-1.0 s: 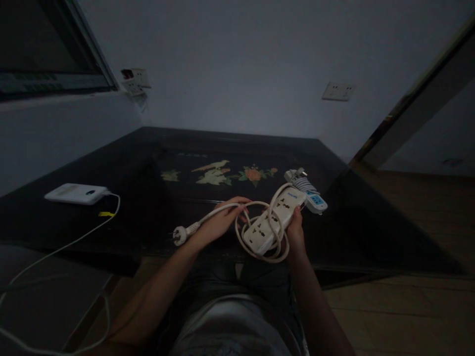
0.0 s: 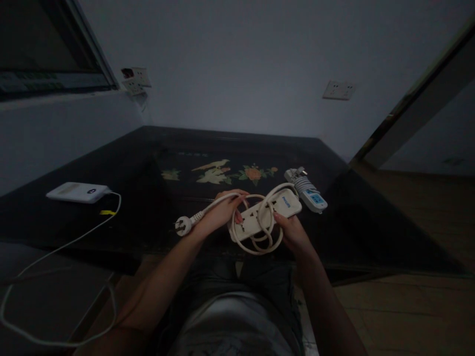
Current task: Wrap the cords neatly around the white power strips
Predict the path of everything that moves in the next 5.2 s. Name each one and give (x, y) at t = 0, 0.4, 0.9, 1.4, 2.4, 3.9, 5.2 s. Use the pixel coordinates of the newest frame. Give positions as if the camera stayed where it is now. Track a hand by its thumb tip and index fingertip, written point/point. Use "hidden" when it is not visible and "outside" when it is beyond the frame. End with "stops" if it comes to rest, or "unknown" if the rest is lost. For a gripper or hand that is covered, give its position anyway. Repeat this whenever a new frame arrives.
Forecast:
white power strip with cream cord: (265, 216) (261, 221) (259, 238) (264, 229) (277, 213) (306, 219) (283, 201)
left hand: (248, 195)/(251, 198) (247, 194)/(251, 200) (232, 164)/(230, 176) (223, 166)/(226, 170) (242, 169)/(244, 168) (165, 137)/(172, 137) (250, 238)/(253, 205)
right hand: (270, 214)/(271, 201) (274, 211)/(270, 204) (281, 228)/(266, 212) (277, 216)/(275, 208) (288, 198)/(283, 196) unknown

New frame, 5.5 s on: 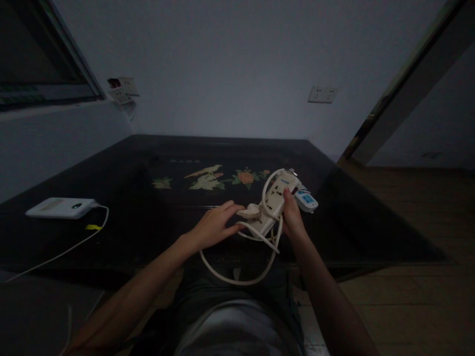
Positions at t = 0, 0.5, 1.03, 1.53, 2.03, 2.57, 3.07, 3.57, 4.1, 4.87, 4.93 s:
white power strip with cream cord: (272, 204) (267, 208) (279, 191) (285, 189) (266, 190) (243, 214) (238, 197) (271, 172) (249, 188) stops
left hand: (243, 227)/(246, 211) (244, 220)/(244, 206) (232, 204)/(237, 203) (230, 205)/(230, 201) (237, 204)/(235, 199) (240, 119)/(236, 129) outside (180, 195)/(186, 206) (227, 196)/(226, 190) (236, 216)/(239, 217) (235, 209)/(241, 208)
right hand: (285, 187)/(274, 188) (282, 187)/(268, 188) (293, 186)/(290, 175) (313, 184)/(298, 174) (293, 177)/(280, 172) (260, 204)/(255, 192) (241, 201)/(249, 191) (287, 180)/(291, 169) (275, 188)/(270, 172) (272, 182)/(266, 171) (271, 184)/(266, 171)

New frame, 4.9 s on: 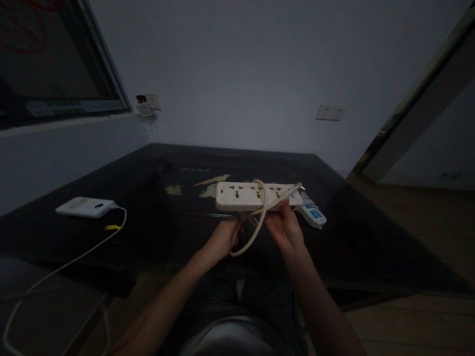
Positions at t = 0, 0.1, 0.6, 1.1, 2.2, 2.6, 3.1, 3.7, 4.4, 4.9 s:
white power strip with cream cord: (259, 196) (257, 198) (258, 197) (258, 200) (256, 216) (257, 218) (257, 219) (263, 219) (260, 217) (269, 213)
left hand: (244, 226)/(247, 227) (243, 219)/(249, 218) (243, 242)/(249, 248) (240, 243)/(247, 249) (240, 225)/(248, 209) (239, 232)/(253, 215) (255, 241)/(254, 221) (273, 212)/(271, 209) (227, 210)/(228, 205) (226, 224)/(231, 212)
right hand: (282, 195)/(276, 184) (281, 196)/(275, 184) (275, 194)/(276, 183) (265, 207)/(274, 195) (255, 222)/(260, 213) (255, 225)/(261, 214) (256, 225)/(260, 213) (255, 223)/(260, 211) (255, 223)/(261, 211) (265, 219)/(276, 207)

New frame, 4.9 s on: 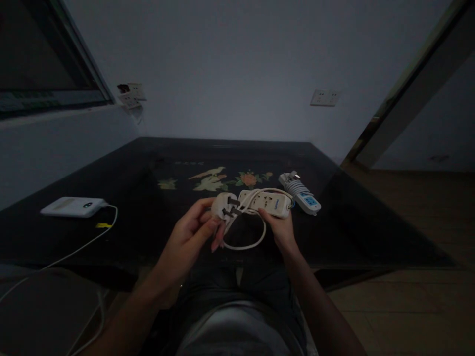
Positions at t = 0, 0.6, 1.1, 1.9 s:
white power strip with cream cord: (264, 203) (264, 203) (262, 202) (254, 203)
left hand: (219, 215)/(224, 203) (243, 241)/(247, 235) (253, 257)/(255, 250) (259, 242)/(256, 238)

